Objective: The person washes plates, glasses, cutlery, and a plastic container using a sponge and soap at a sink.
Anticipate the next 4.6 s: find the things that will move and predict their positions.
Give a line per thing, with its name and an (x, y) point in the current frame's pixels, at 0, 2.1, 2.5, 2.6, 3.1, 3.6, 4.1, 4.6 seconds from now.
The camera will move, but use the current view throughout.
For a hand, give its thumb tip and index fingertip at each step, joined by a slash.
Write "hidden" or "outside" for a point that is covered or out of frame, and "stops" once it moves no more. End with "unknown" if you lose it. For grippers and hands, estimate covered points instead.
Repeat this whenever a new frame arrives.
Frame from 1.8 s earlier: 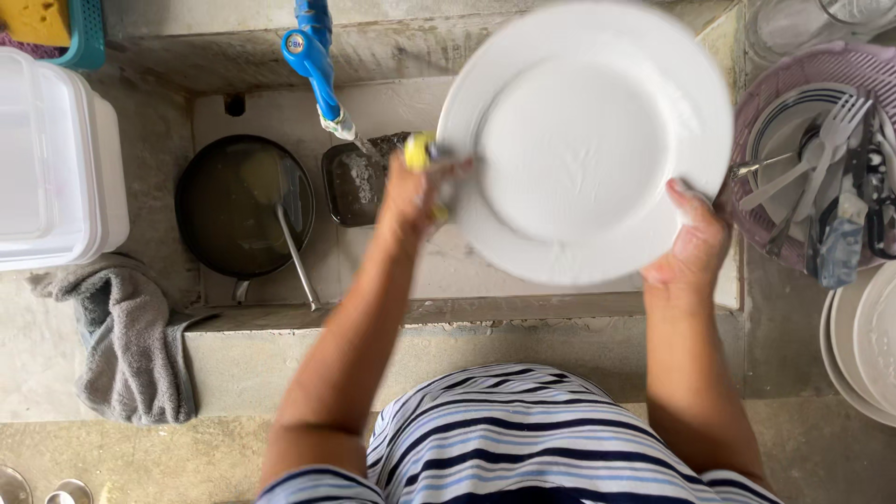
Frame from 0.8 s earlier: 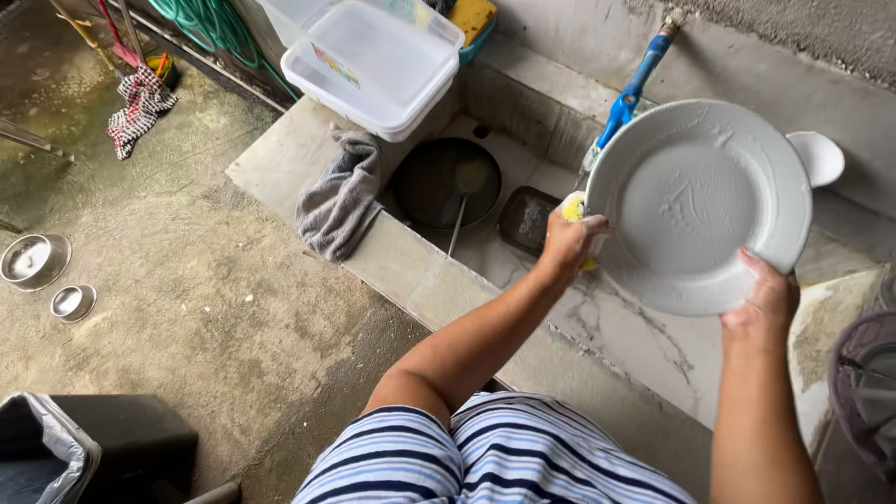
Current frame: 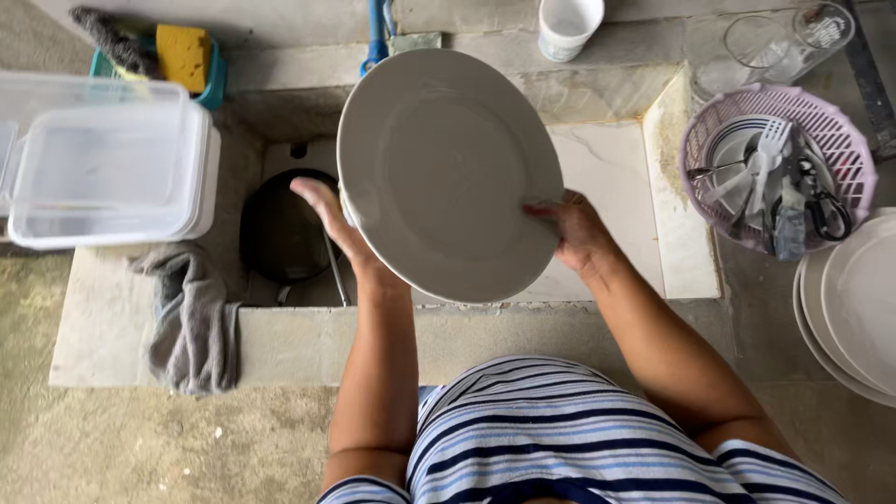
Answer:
white dinner plate: (449, 175) (829, 285) hidden hidden hidden hidden hidden hidden
soapy yellow scrub sponge: hidden (364, 220) (364, 236) (370, 243) (354, 237) (356, 236) (406, 173) (488, 173)
clear divided food container: (400, 226) (400, 226) (400, 226) (400, 226) (397, 205) (410, 207) (460, 180) (485, 131)
left hand: (299, 199)/(356, 155) (354, 210)/(355, 211) (352, 230)/(353, 227) (356, 231)/(356, 228) (345, 231)/(342, 227) (346, 234)/(343, 230) (422, 189)/(405, 165) (487, 193)/(493, 189)

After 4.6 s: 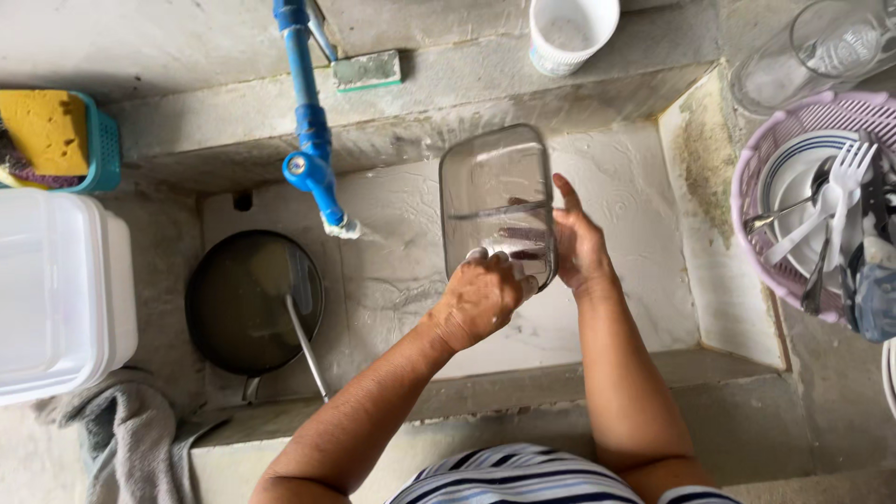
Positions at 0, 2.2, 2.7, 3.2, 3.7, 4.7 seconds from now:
soapy yellow scrub sponge: (504, 259) (554, 8) (529, 140) (539, 100) (524, 155) (558, 157)
clear divided food container: (497, 209) (561, 144) (530, 154) (534, 149) (537, 165) (517, 174)
left hand: (506, 292)/(512, 282) outside (520, 131)/(524, 130) (549, 125)/(533, 115) (532, 143)/(521, 143) (566, 155)/(562, 137)
right hand: (553, 212)/(556, 178) (575, 184)/(620, 139) (555, 196)/(584, 127) (564, 191)/(594, 128) (560, 196)/(591, 136) (545, 199)/(569, 143)

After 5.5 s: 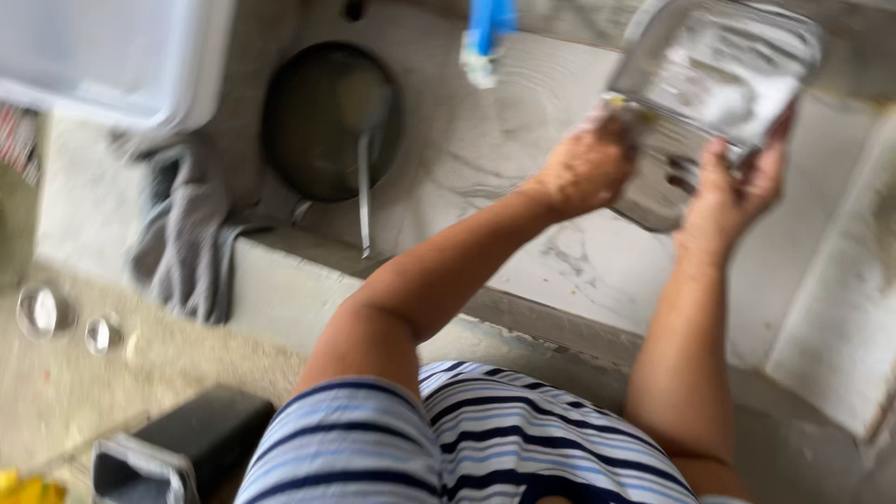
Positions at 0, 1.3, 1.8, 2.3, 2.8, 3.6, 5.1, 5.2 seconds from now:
soapy yellow scrub sponge: (616, 115) (701, 132) (558, 54) (621, 184) (649, 43) (624, 46) (510, 201) (496, 201)
clear divided food container: (704, 112) (633, 88) (647, 100) (624, 123) (642, 145) (621, 171) hidden hidden
left hand: (617, 172)/(625, 145) (705, 200)/(708, 115) (566, 33)/(577, 19) (635, 283)/(652, 194) (632, 121)/(662, 51) (605, 127)/(609, 52) (483, 172)/(495, 185) (467, 178)/(481, 187)
right hand: (712, 136)/(787, 104) (736, 127)/(696, 154) (744, 133)/(713, 131) (694, 136)/(661, 136) (684, 140)/(654, 143) (643, 144)/(622, 150) unknown

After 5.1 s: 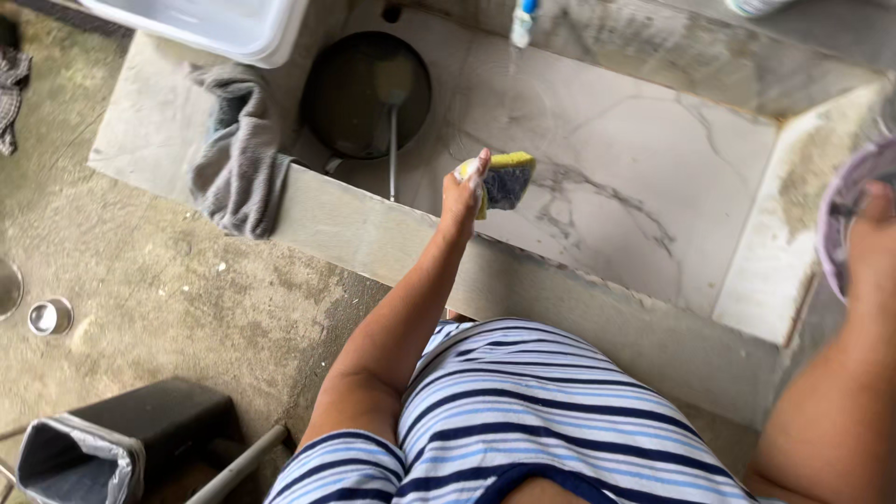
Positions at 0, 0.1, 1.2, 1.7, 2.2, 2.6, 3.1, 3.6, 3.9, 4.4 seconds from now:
soapy yellow scrub sponge: (501, 181) (490, 178) (494, 127) (523, 153) (534, 139) (597, 92) (553, 133) (555, 167) (563, 183) (561, 175)
long-handled metal spatula: (393, 136) (393, 136) (520, 155) (540, 175) (553, 163) (599, 145) (588, 141) (588, 171) stops
left hand: (485, 150)/(489, 170) (472, 152)/(478, 169) (500, 128)/(487, 124) (523, 171)/(520, 148) (538, 166)/(540, 143) (601, 108)/(584, 83) (540, 98)/(551, 106) (557, 170)/(553, 163) (554, 200)/(557, 197) (571, 205)/(578, 202)

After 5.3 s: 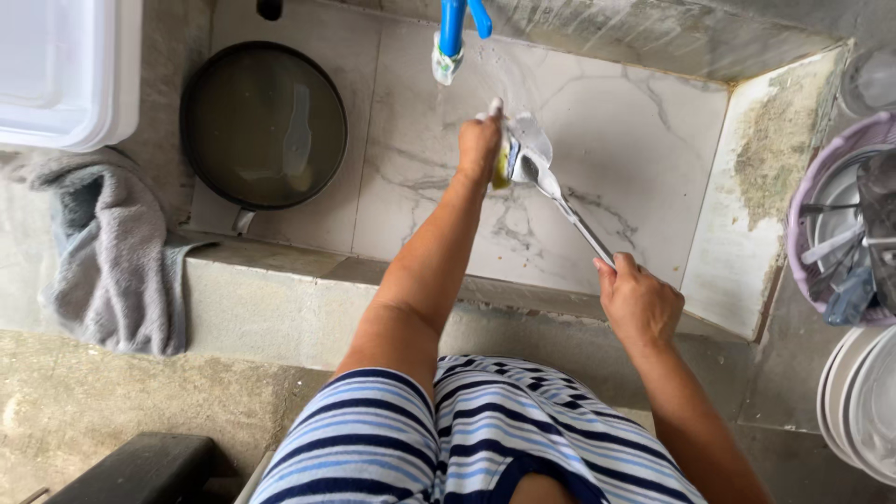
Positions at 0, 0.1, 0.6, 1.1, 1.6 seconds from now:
soapy yellow scrub sponge: (503, 157) (497, 133) (597, 190) (817, 259) (576, 202)
long-handled metal spatula: (566, 209) (568, 204) (572, 112) (893, 248) outside
left hand: (498, 102)/(504, 125) (471, 86)/(487, 111) (605, 140)/(605, 158) (805, 272)/(793, 252) (602, 203)/(561, 185)
right hand: (598, 259)/(619, 273) (594, 258)/(612, 270) (643, 210)/(588, 249) (873, 275)/(818, 272) outside

